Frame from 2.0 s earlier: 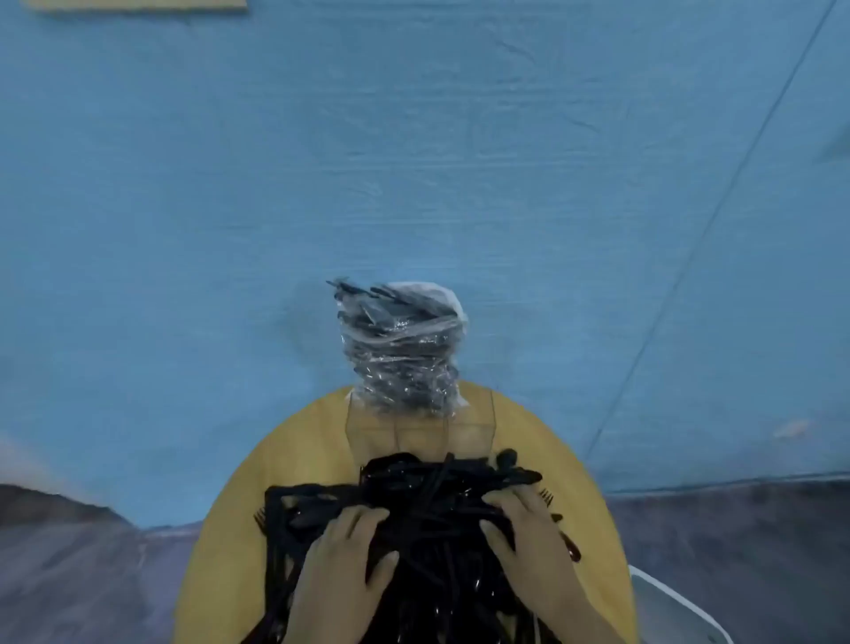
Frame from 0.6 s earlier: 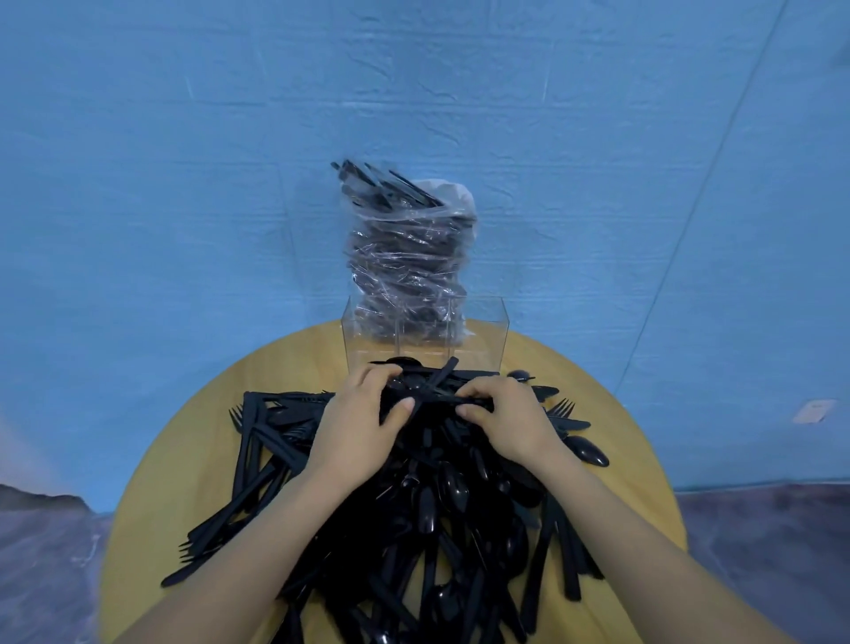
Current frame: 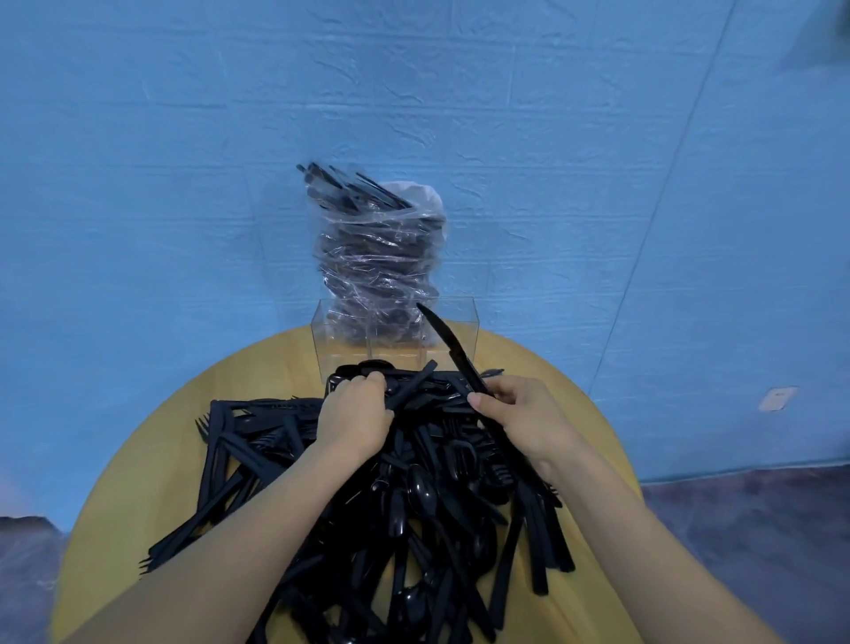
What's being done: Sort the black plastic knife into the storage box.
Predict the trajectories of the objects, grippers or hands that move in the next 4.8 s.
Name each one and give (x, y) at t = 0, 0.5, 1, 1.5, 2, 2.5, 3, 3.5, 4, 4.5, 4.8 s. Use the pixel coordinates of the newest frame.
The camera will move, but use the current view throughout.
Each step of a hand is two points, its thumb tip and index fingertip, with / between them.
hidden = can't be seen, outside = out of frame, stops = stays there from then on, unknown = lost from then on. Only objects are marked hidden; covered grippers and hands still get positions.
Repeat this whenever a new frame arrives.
bunch of black plastic knives: (475, 382) (478, 361) (442, 362) (437, 365) (455, 397) (518, 391) (413, 401) (400, 399) (408, 392) (412, 407) (417, 407)
left hand: (392, 401)/(382, 381) (380, 368)/(373, 372) (400, 384)/(431, 380) (398, 396)/(430, 401) (408, 426)/(435, 441) (407, 407)/(417, 423) (373, 366)/(394, 369) (380, 358)/(391, 350) (427, 403)/(439, 409) (433, 408)/(451, 412) (435, 409)/(452, 413)
right hand: (467, 396)/(462, 398) (464, 370)/(451, 376) (432, 344)/(432, 352) (429, 351)/(433, 361) (438, 375)/(426, 396) (500, 377)/(499, 386) (422, 406)/(416, 411) (406, 407)/(394, 399) (385, 341)/(388, 356) (426, 332)/(403, 324) (423, 324)/(421, 351)

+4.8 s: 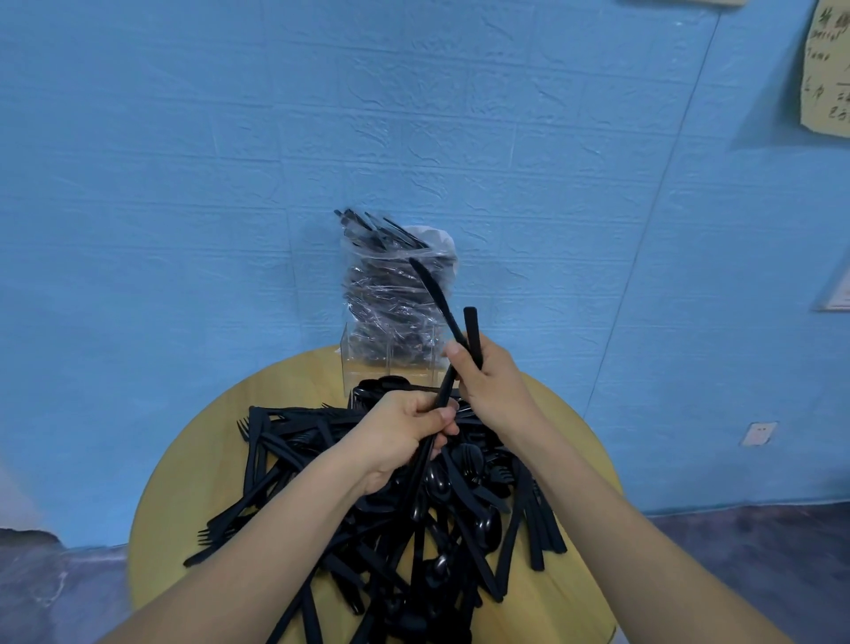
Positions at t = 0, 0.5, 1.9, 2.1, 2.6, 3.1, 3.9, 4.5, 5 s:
bunch of black plastic knives: (440, 405) (394, 400) (406, 407) (406, 408) (403, 408) (413, 408) (386, 351) (388, 314) (379, 348)
left hand: (453, 407)/(466, 412) (404, 384)/(426, 375) (411, 377)/(434, 371) (415, 380)/(440, 375) (413, 377)/(439, 379) (420, 407)/(432, 429) (380, 357)/(393, 367) (354, 353)/(355, 340) (381, 359)/(389, 345)
right hand: (446, 339)/(445, 360) (476, 343)/(458, 367) (472, 340)/(478, 358) (453, 359)/(454, 347) (438, 400)/(411, 376) (405, 359)/(412, 361) (388, 314)/(389, 327) (413, 281)/(410, 284) (439, 324)/(434, 319)

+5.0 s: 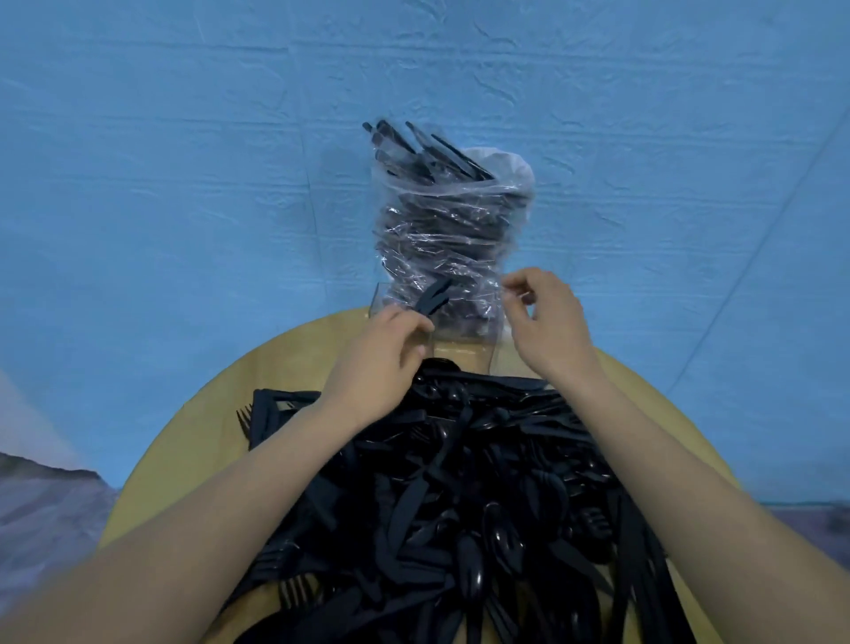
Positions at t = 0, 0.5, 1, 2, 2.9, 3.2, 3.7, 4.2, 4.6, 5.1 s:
bunch of black plastic knives: hidden (490, 392) (497, 358) (489, 271) (503, 397) (517, 431) (457, 445) (398, 398) (399, 405) (392, 431)
left hand: (423, 339)/(433, 320) (483, 378)/(487, 361) (493, 357)/(499, 352) (482, 276)/(492, 291) (497, 395)/(523, 385) (497, 432)/(531, 424) (439, 443)/(451, 480) (385, 399)/(408, 410) (384, 405)/(406, 420) (377, 436)/(397, 431)
right hand: (506, 292)/(499, 284) (590, 449)/(585, 422) (600, 421)/(586, 415) (531, 373)/(515, 379) (556, 439)/(534, 433) (587, 383)/(586, 394) (538, 375)/(524, 388) (488, 389)/(484, 381) (509, 406)/(499, 401) (460, 445)/(435, 430)

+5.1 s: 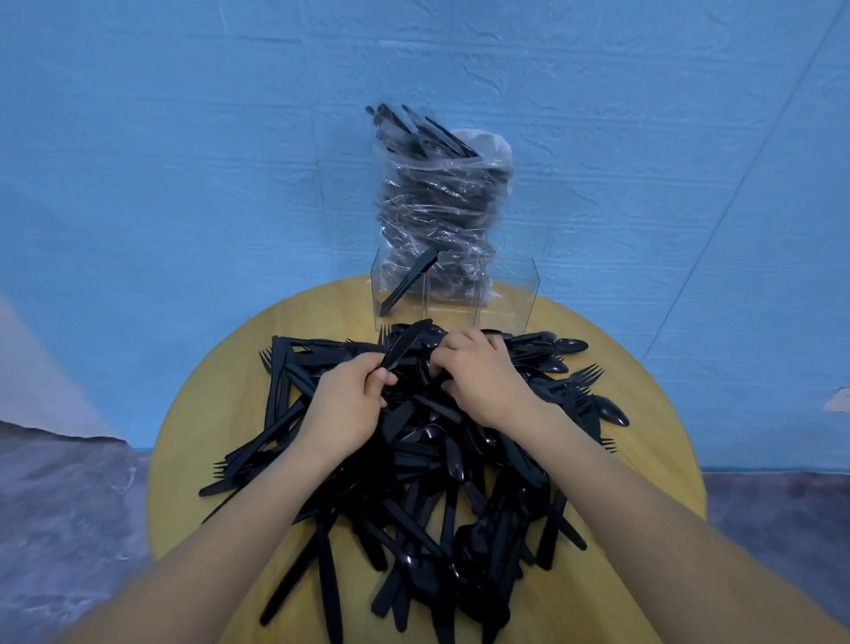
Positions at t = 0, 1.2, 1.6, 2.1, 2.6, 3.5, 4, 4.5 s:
bunch of black plastic knives: (390, 359) (399, 360) (414, 339) (449, 311) (466, 346) (476, 381) (428, 375) (427, 375)
left hand: (378, 360)/(394, 360) (387, 364)/(404, 359) (402, 344)/(420, 338) (443, 310)/(469, 295) (451, 345)/(468, 351) (470, 371)/(508, 370) (430, 371)/(457, 356) (427, 373)/(454, 362)
right hand: (446, 374)/(426, 363) (479, 420)/(509, 425) (499, 381)/(513, 385) (520, 351)/(547, 346) (517, 315)/(504, 334) (504, 320)/(506, 324) (498, 350)/(490, 373) (444, 386)/(442, 408)

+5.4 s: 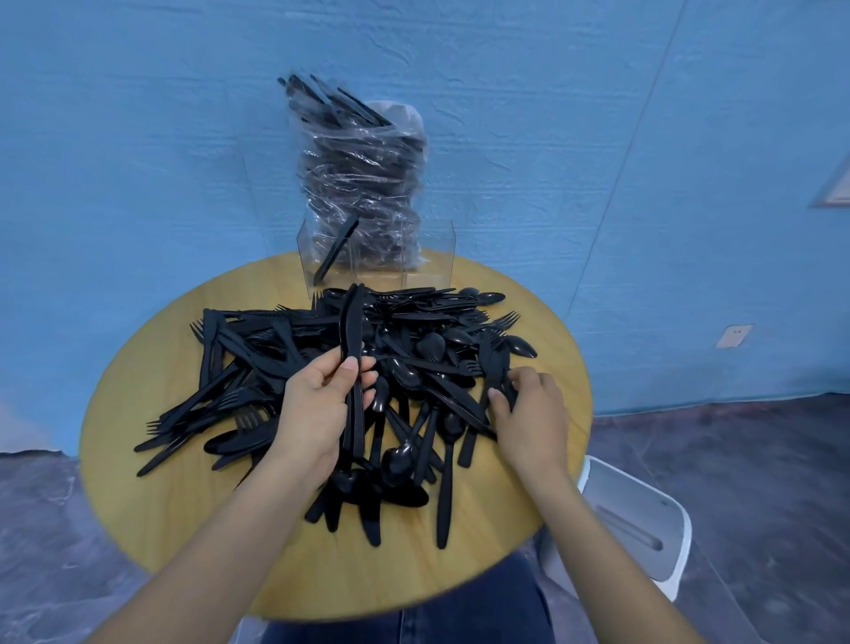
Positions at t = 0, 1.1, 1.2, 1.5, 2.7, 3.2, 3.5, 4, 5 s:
bunch of black plastic knives: (352, 365) (368, 352) (364, 349) (348, 345) (342, 325) (337, 323) (353, 325) (357, 340) (359, 341)
left hand: (350, 357)/(363, 343) (365, 345)/(378, 330) (361, 342)/(374, 328) (346, 338)/(361, 326) (338, 334)/(346, 307) (331, 338)/(347, 317) (335, 341)/(352, 323) (348, 347)/(366, 319) (357, 344)/(380, 322)
right hand: (497, 384)/(511, 370) (492, 366)/(491, 359) (496, 359)/(497, 348) (493, 336)/(484, 324) (347, 325)/(349, 316) (337, 320)/(348, 330) (350, 312)/(365, 320) (356, 307)/(374, 322) (360, 316)/(362, 329)

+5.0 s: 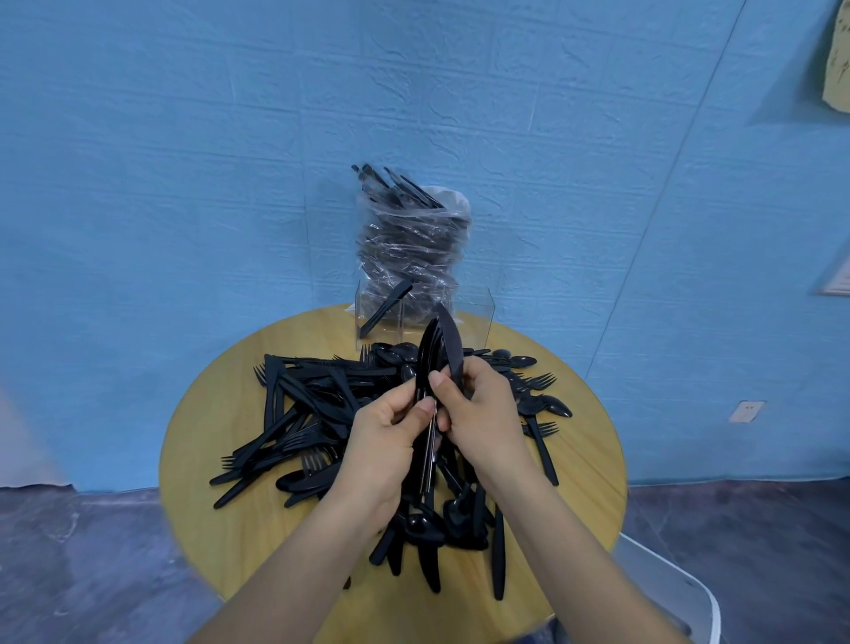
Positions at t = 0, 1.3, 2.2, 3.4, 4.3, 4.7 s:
bunch of black plastic knives: (433, 396) (416, 395) (401, 304) (390, 292) (408, 302) (408, 302)
left hand: (432, 398)/(455, 380) (421, 392)/(435, 364) (407, 314)/(427, 310) (360, 307)/(371, 288) (492, 425)/(498, 410) (486, 429)/(487, 403)
right hand: (433, 373)/(435, 385) (434, 382)/(421, 359) (412, 289)/(415, 277) (406, 247)/(402, 272) (528, 438)/(540, 427) (558, 456)/(557, 453)

